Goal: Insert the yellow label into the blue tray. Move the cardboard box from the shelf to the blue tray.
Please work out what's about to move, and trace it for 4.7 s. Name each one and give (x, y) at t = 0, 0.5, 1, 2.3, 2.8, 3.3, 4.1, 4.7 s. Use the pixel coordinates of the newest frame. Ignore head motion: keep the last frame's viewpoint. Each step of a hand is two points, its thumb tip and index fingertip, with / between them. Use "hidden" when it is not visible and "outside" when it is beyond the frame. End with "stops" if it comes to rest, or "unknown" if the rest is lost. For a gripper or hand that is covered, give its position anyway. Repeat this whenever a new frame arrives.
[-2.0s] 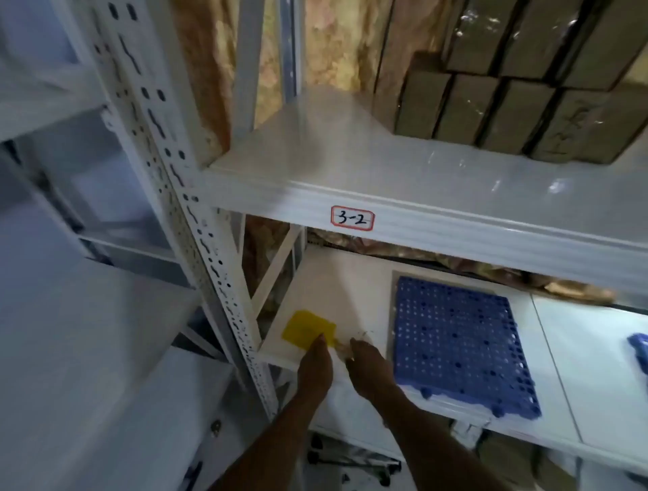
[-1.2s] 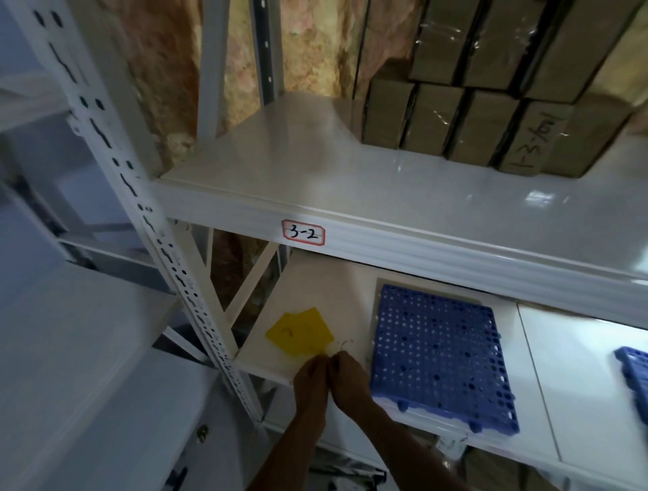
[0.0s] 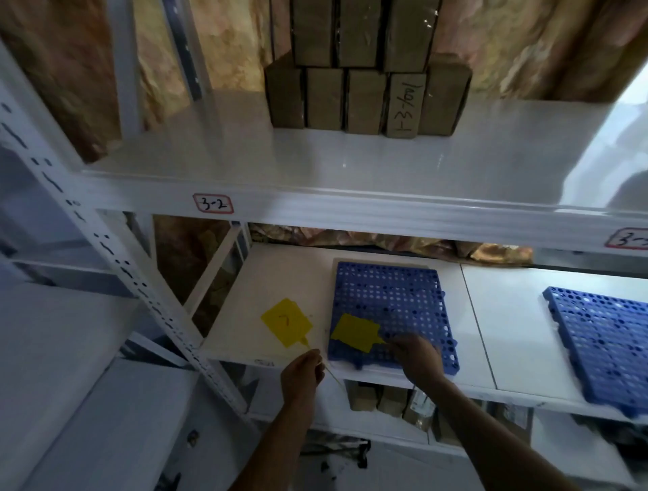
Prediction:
yellow label tag with pen mark: (288, 322) (302, 330) (405, 328) (600, 379) (615, 379) stops
left hand: (318, 358)/(320, 359) (333, 372)/(339, 375) (432, 388)/(438, 406) (602, 396)/(603, 394) (614, 391)/(594, 382) (440, 389)/(430, 382) (350, 374)/(347, 346) (386, 297)/(381, 261)
right hand: (394, 343)/(388, 346) (402, 345)/(399, 339) (427, 377)/(428, 383) outside outside (546, 358)/(541, 344) (410, 353)/(405, 343) (382, 305)/(371, 323)

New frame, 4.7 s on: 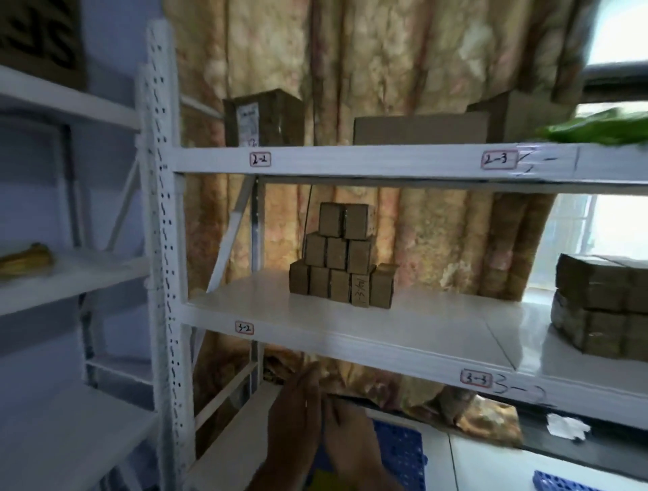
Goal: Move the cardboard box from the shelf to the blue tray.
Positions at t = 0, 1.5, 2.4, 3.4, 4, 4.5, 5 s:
small cardboard box with writing: (331, 220) (369, 230) outside outside (561, 479) stops
small cardboard box with writing: (356, 222) (402, 230) outside outside (596, 487) stops
left hand: (315, 378)/(322, 363) (357, 228)/(358, 233) outside (566, 488)/(561, 488) (564, 486)/(554, 487) (455, 408)/(469, 437) (305, 261)/(320, 270)
right hand: (321, 395)/(315, 412) (405, 229)/(412, 220) outside outside outside (464, 455)/(450, 443) (360, 260)/(360, 252)

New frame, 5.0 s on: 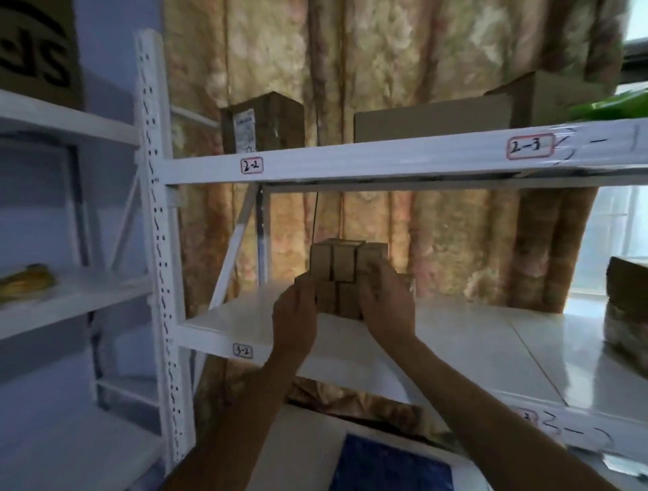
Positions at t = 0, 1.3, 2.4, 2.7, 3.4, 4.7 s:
small cardboard box marked 4-4: (321, 260) (327, 260) (326, 241) (348, 279) outside outside
small cardboard box: (345, 261) (349, 258) (353, 241) (383, 276) outside outside
small cardboard box with sticker: (373, 257) (386, 255) (401, 266) stops
left hand: (305, 282)/(323, 292) (316, 254)/(320, 251) (315, 267)/(305, 245) (333, 321)/(324, 291) outside outside
right hand: (366, 279)/(366, 270) (354, 261)/(367, 242) (353, 262)/(366, 239) (383, 310)/(401, 277) outside outside

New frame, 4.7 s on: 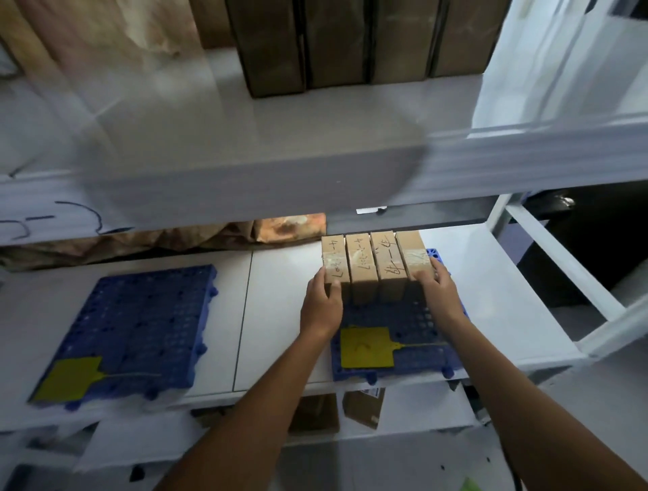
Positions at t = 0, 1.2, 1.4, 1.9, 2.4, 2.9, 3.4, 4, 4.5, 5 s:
small cardboard box: outside outside outside outside outside outside outside (313, 358) (341, 258) (337, 258)
small cardboard box: outside outside outside outside outside outside hidden (359, 370) (373, 252) (365, 254)
left hand: (334, 278)/(324, 265) outside outside outside outside outside unknown
right hand: (417, 269)/(426, 257) outside outside outside outside outside unknown

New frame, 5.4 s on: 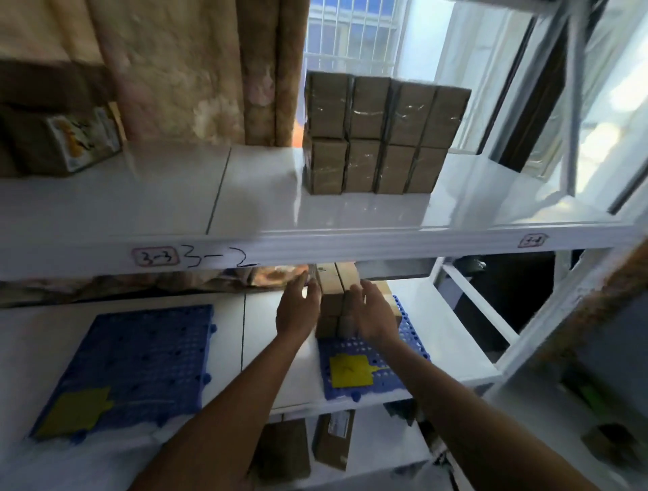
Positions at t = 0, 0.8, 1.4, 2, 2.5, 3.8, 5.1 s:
small cardboard box: outside outside outside outside outside (350, 358) (373, 277)
small cardboard box marked 1-3: outside outside outside outside outside (412, 365) (391, 275)
left hand: (313, 279)/(309, 270) outside outside outside outside (318, 460)/(305, 393) (393, 298)/(376, 278)
right hand: (355, 285)/(354, 286) outside outside outside outside (433, 448)/(426, 407) (387, 280)/(394, 278)

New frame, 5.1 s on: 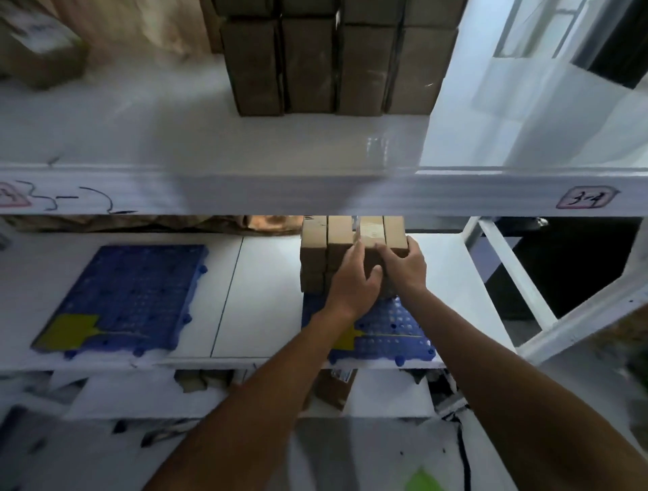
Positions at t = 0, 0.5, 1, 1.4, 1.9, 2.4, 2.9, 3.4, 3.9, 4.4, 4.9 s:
small cardboard box with sticker: outside outside outside outside outside outside outside outside outside outside (337, 321)
small cardboard box with sticker: (38, 46) (38, 46) (38, 46) (38, 46) (38, 46) outside (63, 22) (35, 10) outside outside (386, 307)
left hand: (378, 265)/(364, 239) (303, 251)/(296, 233) (219, 250)/(238, 243) outside outside outside outside outside outside outside (336, 386)/(314, 332)
right hand: (379, 242)/(392, 240) (395, 241)/(393, 251) (315, 263)/(309, 273) outside outside outside outside outside outside outside (403, 317)/(385, 327)

